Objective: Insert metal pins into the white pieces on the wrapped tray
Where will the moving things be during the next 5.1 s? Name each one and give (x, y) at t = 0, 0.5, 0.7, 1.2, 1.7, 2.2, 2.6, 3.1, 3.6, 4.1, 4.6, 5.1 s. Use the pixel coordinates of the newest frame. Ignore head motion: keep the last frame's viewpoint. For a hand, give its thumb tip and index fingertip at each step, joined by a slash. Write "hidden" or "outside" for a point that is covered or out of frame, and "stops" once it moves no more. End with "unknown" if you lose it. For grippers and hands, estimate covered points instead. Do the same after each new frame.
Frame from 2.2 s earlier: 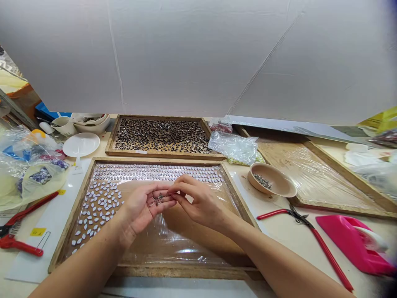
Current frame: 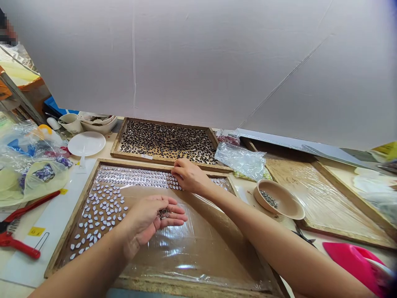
left hand: (170, 203)/(176, 203) (171, 201)/(177, 196) (171, 201)/(179, 197) (174, 207)/(177, 201) (174, 207)/(178, 204) (173, 204)/(179, 204) (171, 202)/(176, 199) (169, 198)/(176, 195) (174, 207)/(176, 201) (175, 205)/(178, 204) (168, 196)/(178, 199) (168, 198)/(179, 200)
right hand: (175, 173)/(173, 177) (177, 196)/(172, 199) (174, 201)/(172, 205) (184, 178)/(182, 180) (177, 177)/(176, 180) (175, 176)/(175, 179) (178, 176)/(176, 179) (170, 201)/(166, 202) (182, 181)/(179, 183) (177, 181)/(176, 184) (174, 196)/(170, 200) (176, 202)/(173, 205)

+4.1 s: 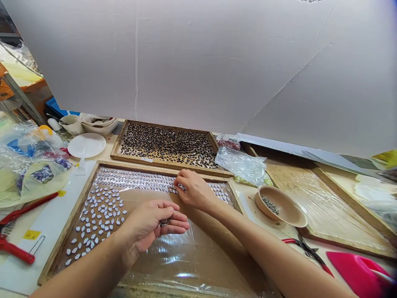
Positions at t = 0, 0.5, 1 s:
left hand: (175, 209)/(178, 209) (168, 200)/(178, 204) (168, 202)/(179, 204)
right hand: (177, 184)/(176, 188) (174, 200)/(170, 204) (176, 206)/(172, 209)

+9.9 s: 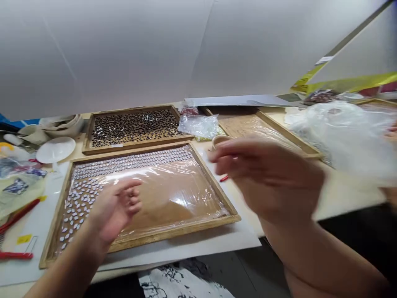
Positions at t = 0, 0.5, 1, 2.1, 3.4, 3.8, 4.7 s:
left hand: (131, 184)/(138, 182) (142, 174)/(156, 177) (153, 194)/(153, 181) (145, 180)/(148, 179) (135, 174)/(144, 174) (146, 185)/(150, 178) (145, 181)/(149, 178)
right hand: (219, 165)/(212, 153) (158, 182)/(153, 184) (164, 170)/(161, 174) (147, 153)/(146, 157) (147, 183)/(140, 186) (151, 156)/(149, 159) (149, 157)/(146, 160)

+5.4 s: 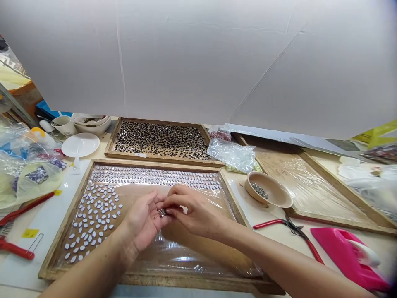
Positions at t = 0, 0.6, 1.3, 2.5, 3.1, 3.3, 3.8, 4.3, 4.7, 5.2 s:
bunch of small metal pins: (162, 212) (165, 215) (164, 213) (163, 219) (164, 218) (163, 220) (167, 217) (164, 217) (164, 214) (160, 214)
left hand: (160, 192)/(173, 196) (172, 211)/(178, 201) (171, 204)/(175, 199) (163, 198)/(173, 201) (176, 206)/(179, 211) (176, 208)/(178, 210) (173, 216)/(177, 206) (172, 207)/(176, 204) (160, 193)/(173, 198) (158, 192)/(171, 197)
right hand: (171, 207)/(164, 210) (182, 186)/(177, 188) (174, 177)/(173, 181) (172, 211)/(169, 215) (178, 205)/(174, 208) (182, 200)/(180, 202) (174, 182)/(172, 184) (173, 181)/(172, 184) (174, 203)/(166, 206) (168, 209)/(163, 211)

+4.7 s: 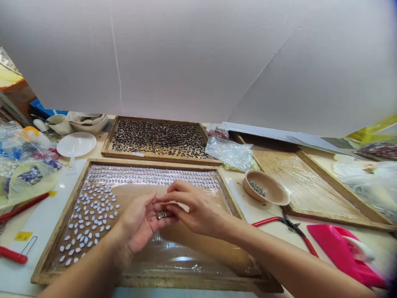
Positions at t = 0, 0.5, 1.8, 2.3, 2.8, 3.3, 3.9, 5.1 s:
bunch of small metal pins: (162, 214) (158, 214) hidden (158, 211) (164, 214) (172, 207) (174, 215) (166, 208)
left hand: (158, 193)/(171, 197) (156, 191)/(169, 197) (167, 209)/(168, 198) (165, 202)/(168, 198) (171, 201)/(178, 198) (180, 198)/(185, 194) (182, 209)/(182, 201) (174, 199)/(180, 194)
right hand: (172, 203)/(163, 206) (166, 209)/(160, 211) (174, 169)/(172, 172) (175, 168)/(170, 170) (173, 204)/(169, 205) (184, 182)/(182, 185) (175, 173)/(173, 175) (174, 198)/(170, 201)

